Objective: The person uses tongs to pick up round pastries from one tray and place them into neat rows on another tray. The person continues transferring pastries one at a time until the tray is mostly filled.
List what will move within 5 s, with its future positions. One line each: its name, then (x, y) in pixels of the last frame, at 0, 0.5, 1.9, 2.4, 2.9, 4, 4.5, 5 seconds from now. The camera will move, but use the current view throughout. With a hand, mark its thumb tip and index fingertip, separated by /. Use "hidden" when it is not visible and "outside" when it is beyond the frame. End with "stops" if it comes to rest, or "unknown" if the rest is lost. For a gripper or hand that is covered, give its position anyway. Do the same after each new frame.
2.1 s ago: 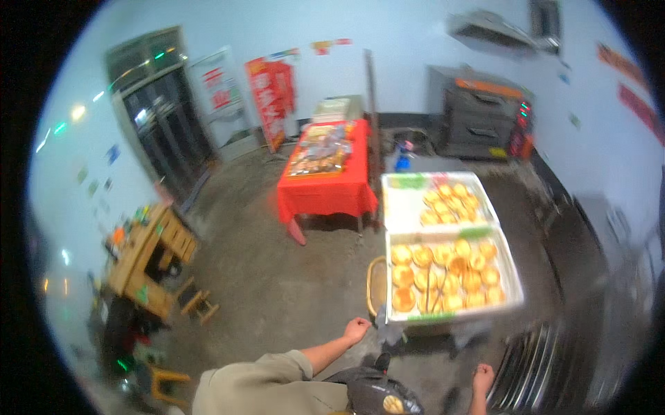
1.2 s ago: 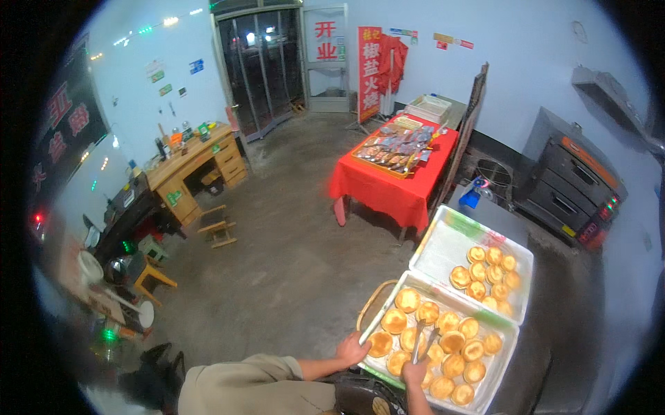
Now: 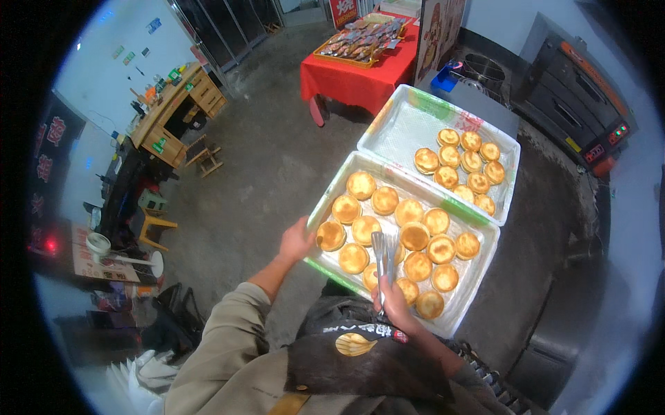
metal tongs: (384, 265) (393, 236) (381, 211) (382, 213) (380, 213) (378, 190) (380, 185) (380, 214)
round golden pastry: (361, 185) (361, 185) (361, 185) (361, 185) (361, 188) (366, 173) stops
round golden pastry: (384, 200) (384, 200) (374, 188) (363, 178) (364, 179) (360, 180) (360, 177) (361, 183)
right hand: (384, 275)/(372, 280) (394, 235)/(389, 245) (382, 223)/(379, 223) (386, 223)/(382, 231) (383, 221)/(381, 231) (382, 195)/(386, 175) (391, 200)/(397, 178) (389, 230)/(398, 215)

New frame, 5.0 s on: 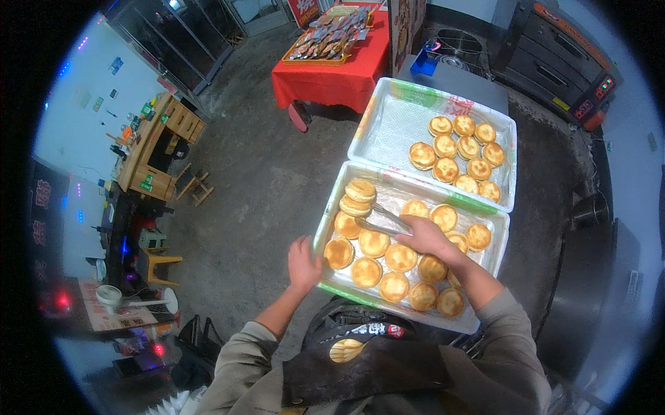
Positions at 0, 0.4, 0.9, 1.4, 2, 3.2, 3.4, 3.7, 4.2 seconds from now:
metal tongs: (384, 221) (382, 227) (369, 225) (371, 208) (373, 199) (398, 239) (392, 243) (382, 242) (367, 232)
round golden pastry: (348, 225) (347, 223) (351, 222) (351, 218) (352, 210) stops
round golden pastry: (374, 242) (374, 242) (374, 242) (374, 242) (374, 242) (375, 236) (365, 238) (362, 231) (348, 223)
left hand: (317, 257)/(311, 240) (352, 244)/(342, 229) (355, 234)/(336, 219) (365, 225)/(336, 219) (353, 208)/(339, 210) (367, 234)/(363, 224) (355, 239)/(355, 219) (348, 234)/(360, 218) (348, 261)/(337, 239)
right hand: (397, 238)/(403, 220) (395, 239)/(400, 227) (385, 236)/(384, 224) (386, 220)/(387, 206) (387, 215)/(388, 206) (412, 247)/(413, 255) (410, 253)/(412, 254) (394, 254)/(398, 240) (380, 244)/(381, 229)

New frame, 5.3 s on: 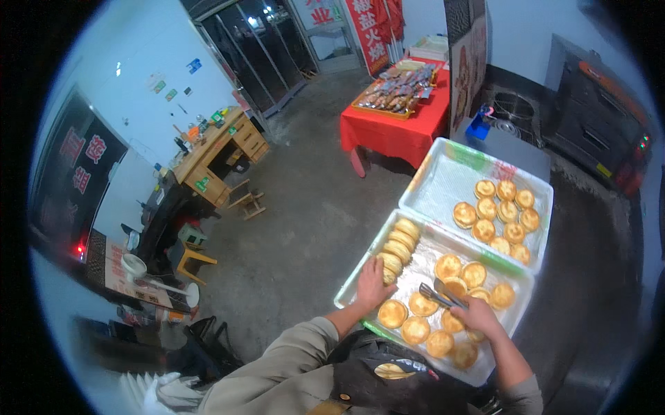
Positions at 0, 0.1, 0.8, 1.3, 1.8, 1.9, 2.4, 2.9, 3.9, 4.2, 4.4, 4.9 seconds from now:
metal tongs: (444, 296) (442, 299) (451, 324) (435, 314) (425, 298) (423, 296) (423, 313) (402, 311) (428, 304) (477, 289) (475, 289) (453, 294)
round golden pastry: (392, 313) (392, 313) (392, 313) (390, 312) (375, 284) stops
round golden pastry: (423, 303) (423, 303) (423, 303) (417, 295) (408, 282) (408, 282) (405, 303) (386, 307) (366, 294) stops
round browned pastry: (454, 288) (454, 288) (454, 288) (454, 288) (454, 288) (454, 288) (454, 288) (454, 288) (454, 288) (454, 288) (451, 290) (432, 289)
left hand: (395, 286)/(380, 258) (395, 285)/(381, 257) (384, 292)/(375, 271) (388, 308)/(384, 305) (365, 285)/(369, 273) (365, 287)/(367, 272) (366, 288)/(358, 282) (363, 288)/(358, 286) (372, 309)/(369, 304) stops
right hand: (450, 309)/(458, 299) (452, 310)/(461, 303) (461, 333)/(472, 334) (447, 321)/(453, 336) (434, 304)/(435, 316) (432, 303)/(431, 313) (435, 329)/(440, 316) (416, 325)/(419, 310) (443, 320)/(451, 303) (491, 304)/(499, 290) (488, 297)/(493, 286) (472, 296)/(475, 302)

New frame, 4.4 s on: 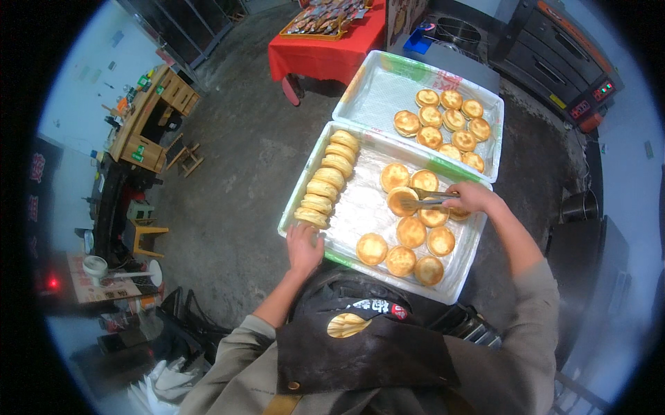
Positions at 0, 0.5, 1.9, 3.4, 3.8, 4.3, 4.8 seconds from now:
metal tongs: (428, 199) (405, 206) (393, 209) (391, 189) (390, 167) (390, 165) (418, 178)
round browned pastry: (402, 201) (381, 202) (304, 227) stops
round golden pastry: (395, 177) (395, 177) (395, 177) (389, 170) (371, 155) stops
left hand: (320, 239)/(316, 231) (317, 238)/(315, 229) (340, 255)/(332, 241) (322, 256)/(321, 241) (325, 259)/(325, 240) (325, 259)/(324, 240) (330, 262)/(330, 243)
right hand: (444, 207)/(448, 196) (426, 207)/(431, 214) (413, 214)/(394, 227) (393, 204)/(388, 209) (403, 181)/(409, 167) (405, 174)/(411, 163) (432, 197)/(436, 192)

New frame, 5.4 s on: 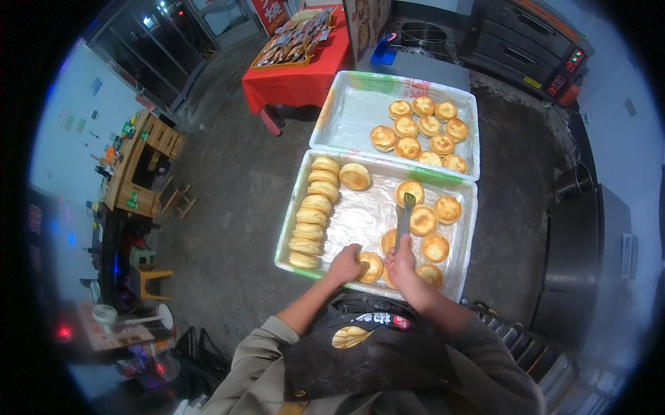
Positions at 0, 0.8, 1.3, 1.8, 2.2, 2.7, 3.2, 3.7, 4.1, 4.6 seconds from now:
metal tongs: (404, 221) (402, 209) (386, 223) (371, 206) (402, 199) (417, 195) (446, 218) (439, 189) (440, 187) (416, 179)
round golden pastry: (369, 267) (356, 204) (360, 193) (354, 188) stops
round golden pastry: (409, 194) (397, 187) (363, 210) (353, 198) stops
round golden pastry: (392, 242) (392, 242) (392, 242) (392, 242) (392, 242) (392, 242) (405, 246) (412, 234) (415, 222) (416, 212)
left hand: (365, 263)/(358, 248) (344, 206)/(351, 194) (351, 189)/(360, 182) (348, 228)/(348, 226) (339, 208)/(357, 216) (358, 218)/(364, 225) (398, 247)/(395, 246) (395, 233)/(403, 225) (407, 210)/(411, 206) (404, 216)/(403, 215)
right hand: (407, 234)/(398, 238) (411, 234)/(407, 232) (400, 236)/(403, 222) (389, 214)/(392, 202) (411, 211)/(415, 202) (435, 212)/(434, 222) (433, 238)/(435, 234) (430, 217)/(437, 216) (426, 214)/(432, 209) (418, 208)/(423, 204)

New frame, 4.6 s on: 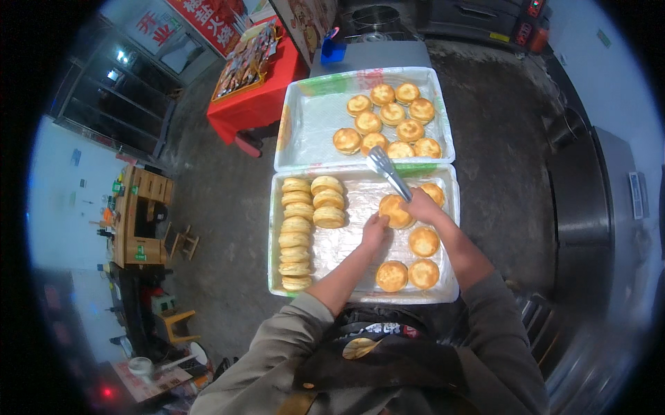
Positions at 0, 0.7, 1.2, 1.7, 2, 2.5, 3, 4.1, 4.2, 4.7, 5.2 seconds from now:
metal tongs: (391, 173) (383, 200) (306, 248) (354, 188) (352, 191) (403, 233) (424, 263) (448, 227) (436, 218) (436, 210) (420, 215)
round golden pastry: (394, 211) (364, 237) (318, 242) (322, 244) (322, 243) (329, 246) stops
round golden pastry: (400, 218) (357, 224) (325, 228) stops
round golden pastry: (392, 276) (392, 276) (392, 276) (392, 276) (392, 276) (392, 276) (392, 276) (422, 238) (421, 238) (418, 242) (396, 248)
round golden pastry: (424, 241) (424, 241) (424, 241) (424, 241) (424, 241) (424, 241) (424, 241) hidden hidden (418, 251) (403, 263)
left hand: (387, 214)/(387, 213) (355, 237)/(364, 236) (316, 241)/(329, 229) (324, 246)/(351, 235) (315, 244)/(344, 235) (318, 251)/(348, 249) (371, 256)/(373, 263) (414, 234)/(411, 231) (415, 231)/(412, 229) (420, 229)/(421, 231) (402, 249)/(392, 238)
right hand: (399, 204)/(405, 197) (374, 237)/(383, 230) (337, 251)/(333, 238) (340, 223)/(350, 211) (342, 224)/(351, 215) (392, 250)/(388, 267) (433, 268)/(408, 283) (437, 254)/(442, 258) (427, 250)/(439, 247) (423, 238)/(433, 234) (412, 243)/(414, 241)

